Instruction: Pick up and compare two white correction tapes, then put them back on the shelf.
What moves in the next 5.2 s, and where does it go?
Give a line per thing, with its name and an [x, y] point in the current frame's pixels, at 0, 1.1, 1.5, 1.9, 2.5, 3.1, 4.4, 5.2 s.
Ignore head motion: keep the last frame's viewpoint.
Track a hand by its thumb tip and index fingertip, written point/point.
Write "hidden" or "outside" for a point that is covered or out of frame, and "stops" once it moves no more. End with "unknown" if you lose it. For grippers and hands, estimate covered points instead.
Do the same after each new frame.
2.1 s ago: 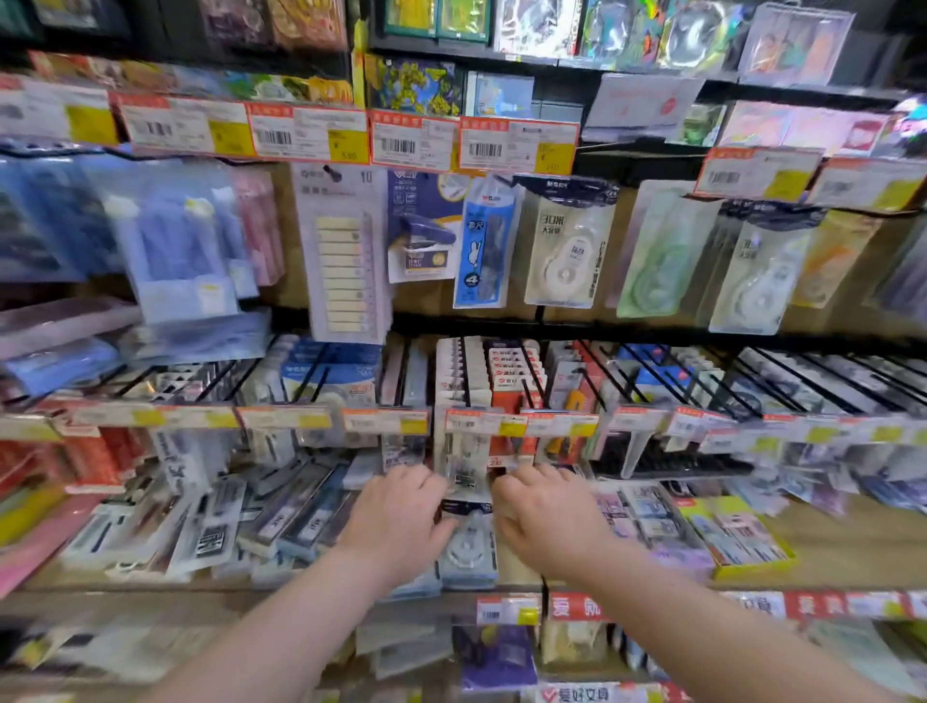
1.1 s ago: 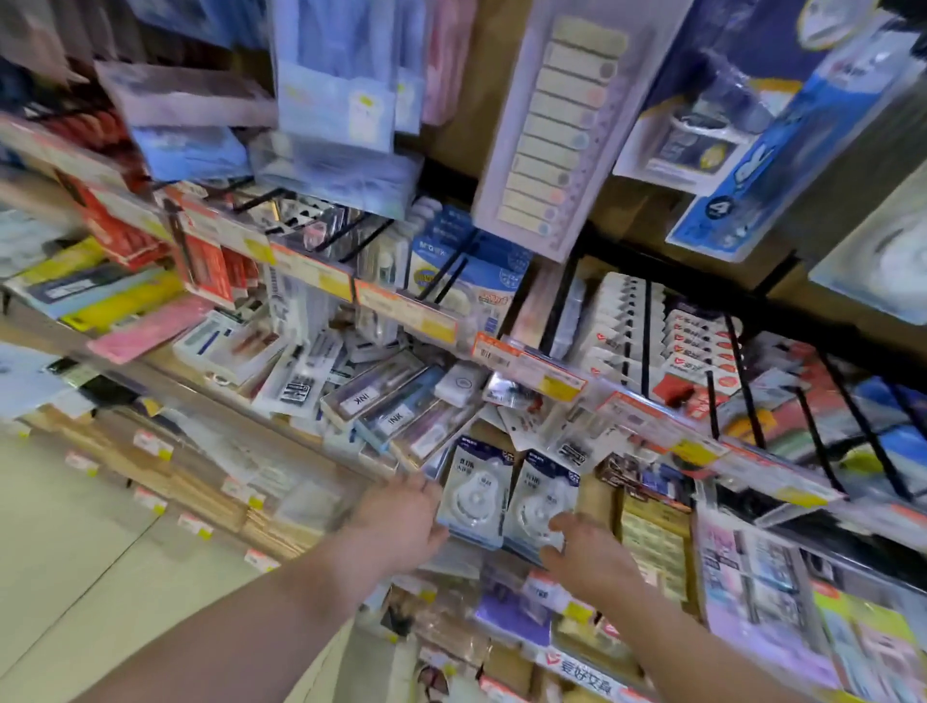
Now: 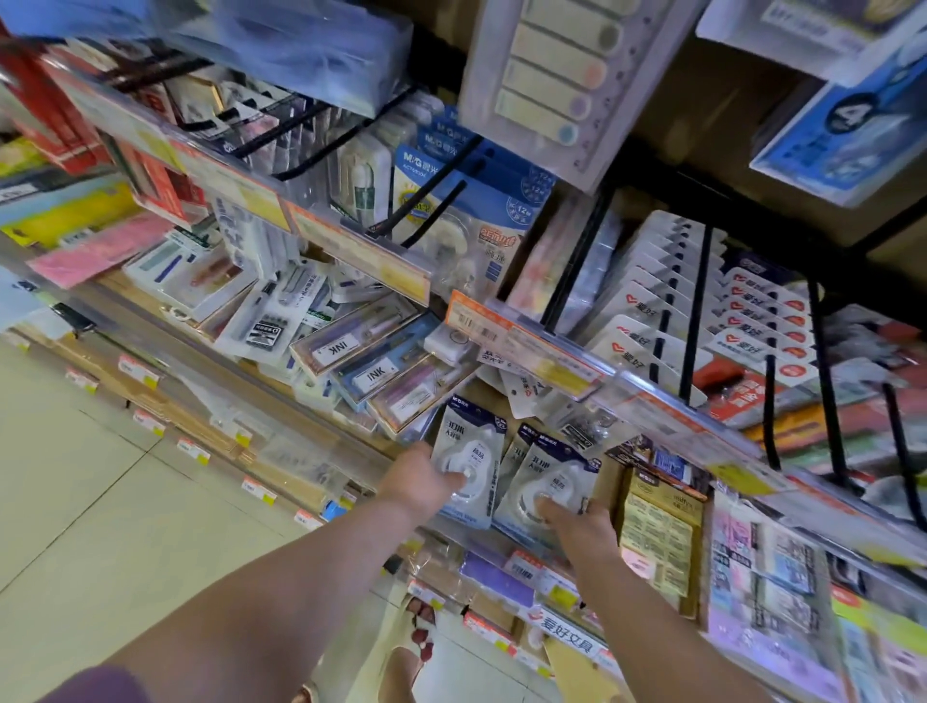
white correction tape pack with navy header: [469, 459] [480, 548] [525, 576] [773, 521] outside outside outside outside
white correction tape pack with navy header: [546, 486] [611, 650] outside outside hidden outside hidden hidden
left hand: [467, 474]/[445, 469] [451, 591]/[453, 564] [480, 648]/[499, 623] [724, 617]/[756, 587] outside outside outside outside
right hand: [535, 499]/[565, 503] [588, 690]/[624, 651] outside outside unknown

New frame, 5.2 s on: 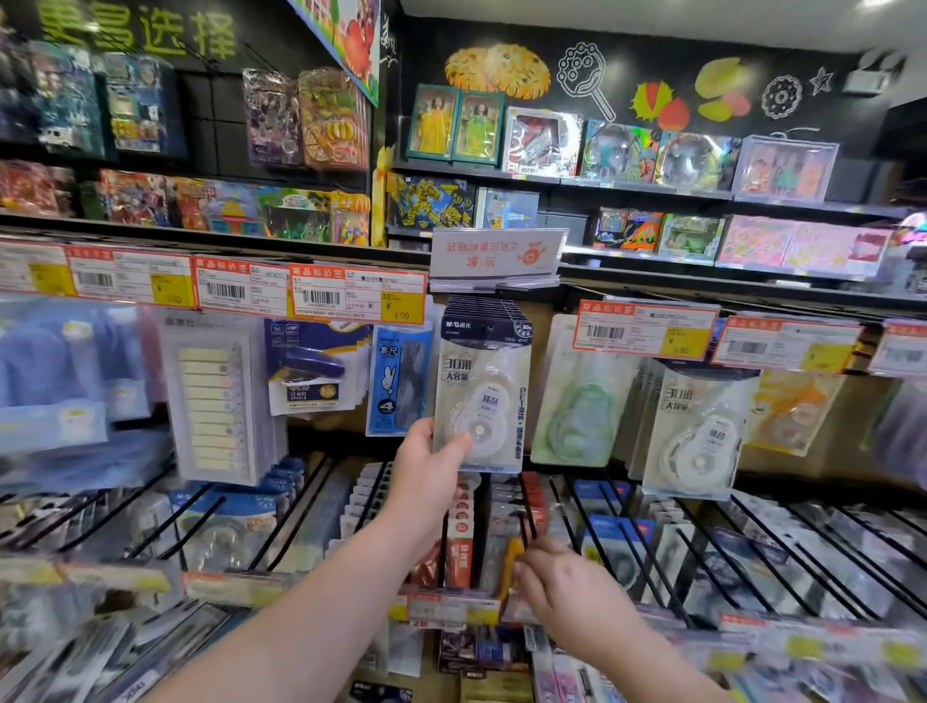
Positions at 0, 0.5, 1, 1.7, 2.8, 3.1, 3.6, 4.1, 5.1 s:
white correction tape pack with navy header: [385, 696] [385, 696] [385, 696] [385, 696] [385, 696] outside outside outside outside
left hand: [465, 427]/[466, 413] [437, 482]/[428, 473] [385, 619]/[385, 579] outside outside outside outside outside outside
right hand: [511, 557]/[509, 559] [508, 549]/[510, 546] [431, 640]/[447, 630] outside outside outside outside outside outside

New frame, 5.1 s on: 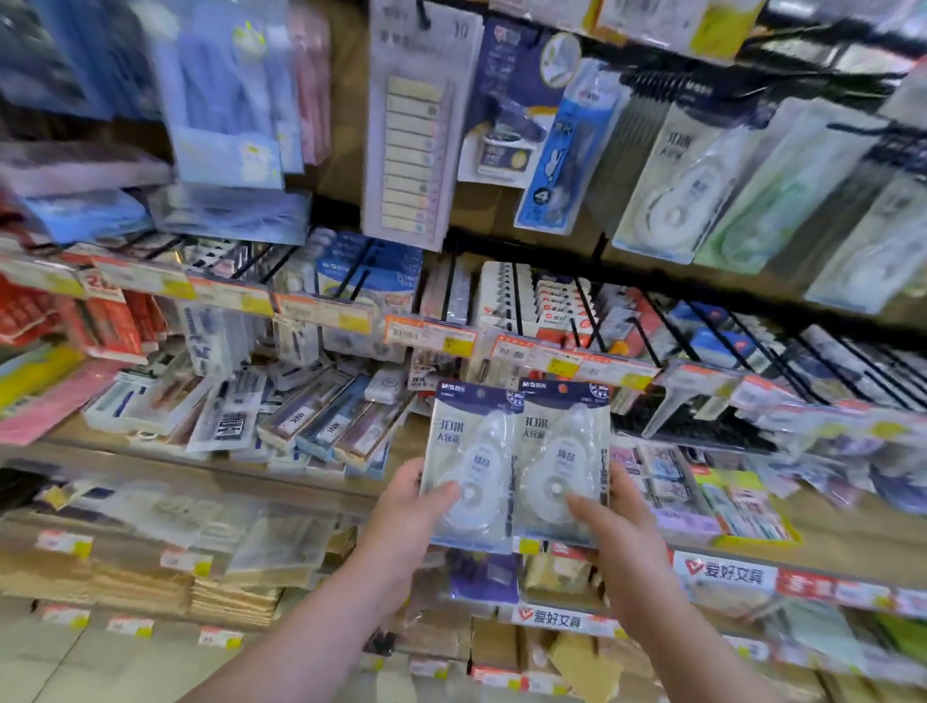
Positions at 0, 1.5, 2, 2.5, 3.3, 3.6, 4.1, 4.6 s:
white correction tape pack with navy header: [472, 467] [594, 239] [627, 223] [712, 199] [725, 194] [730, 183] [700, 198] [684, 190]
white correction tape pack with navy header: [562, 462] [716, 195] [695, 191] hidden hidden hidden hidden hidden
left hand: [460, 485]/[459, 466] [597, 255]/[601, 231] [628, 238]/[633, 218] [707, 215]/[710, 191] [714, 202]/[712, 165] [719, 187]/[729, 151] [702, 197]/[705, 168] [683, 196]/[669, 178]
right hand: [560, 497]/[576, 454] [728, 228]/[755, 183] [699, 225]/[702, 213] [750, 213]/[771, 179] [748, 210]/[811, 179] [750, 201]/[807, 163] [731, 205]/[750, 173] [702, 211]/[723, 182]

